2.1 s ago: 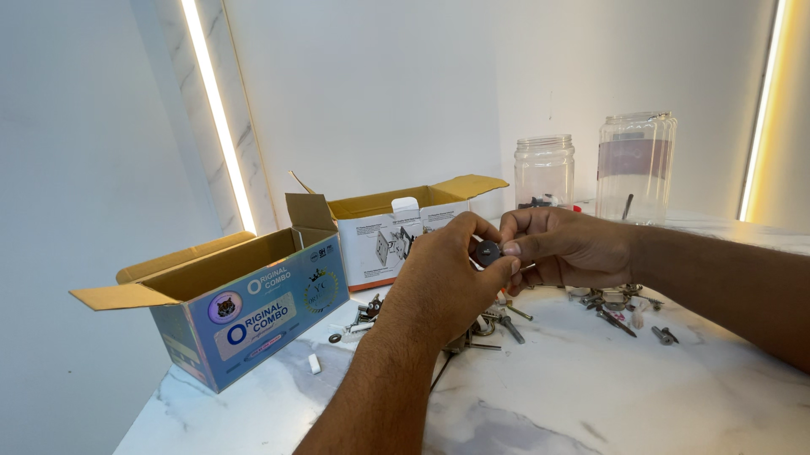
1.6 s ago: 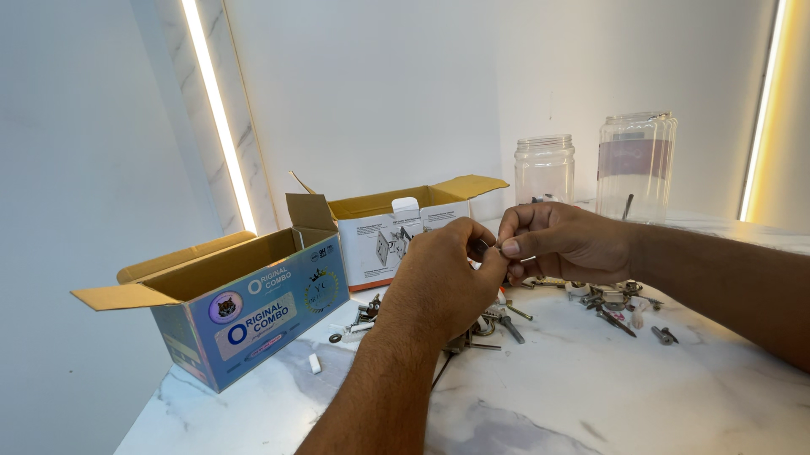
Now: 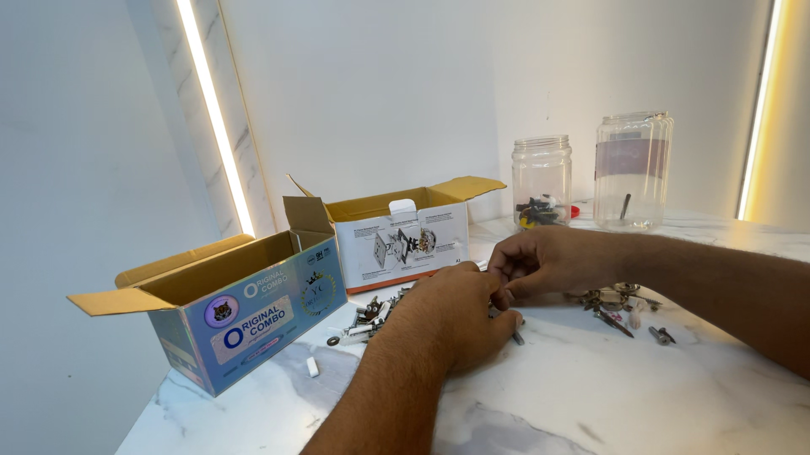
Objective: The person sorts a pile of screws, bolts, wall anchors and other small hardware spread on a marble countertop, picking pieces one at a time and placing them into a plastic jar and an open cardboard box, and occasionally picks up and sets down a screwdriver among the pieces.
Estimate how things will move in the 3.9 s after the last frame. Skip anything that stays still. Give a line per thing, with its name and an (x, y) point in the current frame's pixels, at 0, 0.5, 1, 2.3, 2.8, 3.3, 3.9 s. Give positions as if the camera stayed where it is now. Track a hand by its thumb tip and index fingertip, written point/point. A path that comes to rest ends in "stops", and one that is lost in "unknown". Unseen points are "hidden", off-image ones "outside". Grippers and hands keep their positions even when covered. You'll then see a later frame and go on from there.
large grey bolt: (516, 336) (511, 332) (558, 352) stops
thin metal nail: hidden hidden hidden (476, 234) (481, 246) (484, 256) (482, 260)
left hand: (515, 329)/(499, 317) (494, 333)/(497, 331) (500, 308)/(491, 311) (464, 246)/(458, 262) (476, 257)/(467, 272) (474, 263)/(462, 271) (482, 275)/(466, 278)
right hand: (500, 297)/(498, 297) (502, 316)/(499, 301) (504, 308)/(498, 302) (498, 242)/(489, 237) (498, 241)/(492, 245) (494, 259)/(495, 261) (497, 259)/(488, 258)

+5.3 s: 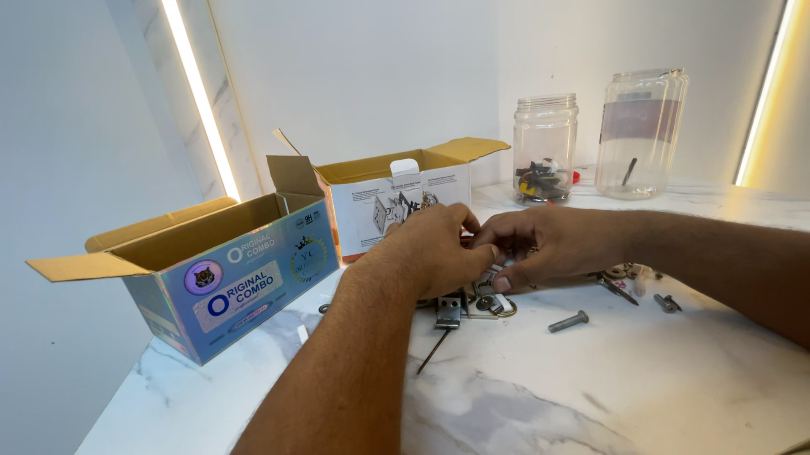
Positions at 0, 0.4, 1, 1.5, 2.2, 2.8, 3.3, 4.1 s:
small orange plastic piece: (489, 263) (489, 263) (497, 264) (484, 232) (481, 205) (488, 208) (492, 192) (508, 180)
left hand: (485, 260)/(465, 241) (478, 276)/(460, 277) (467, 277)/(457, 282) (481, 252)/(466, 250) (473, 212)/(461, 207) (479, 217)/(470, 220) (481, 195)/(475, 195) (496, 218)/(482, 208)
right hand: (493, 286)/(476, 268) (485, 286)/(479, 277) (484, 278)/(483, 275) (489, 237)/(482, 233) (492, 215)/(479, 202) (495, 202)/(491, 218) (496, 205)/(483, 198) (515, 188)/(510, 179)

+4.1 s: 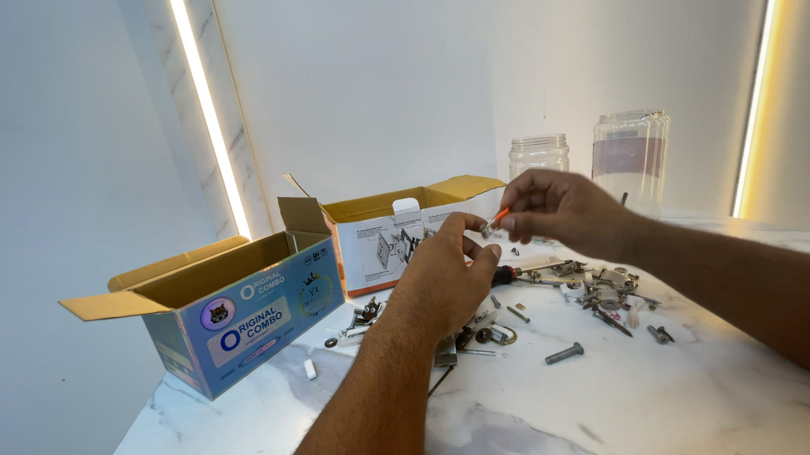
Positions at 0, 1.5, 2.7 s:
left hand: (492, 250)/(480, 241) (488, 285)/(489, 291) (485, 292)/(486, 293)
right hand: (511, 221)/(506, 213) (634, 113)/(632, 121) (525, 213)/(512, 186)

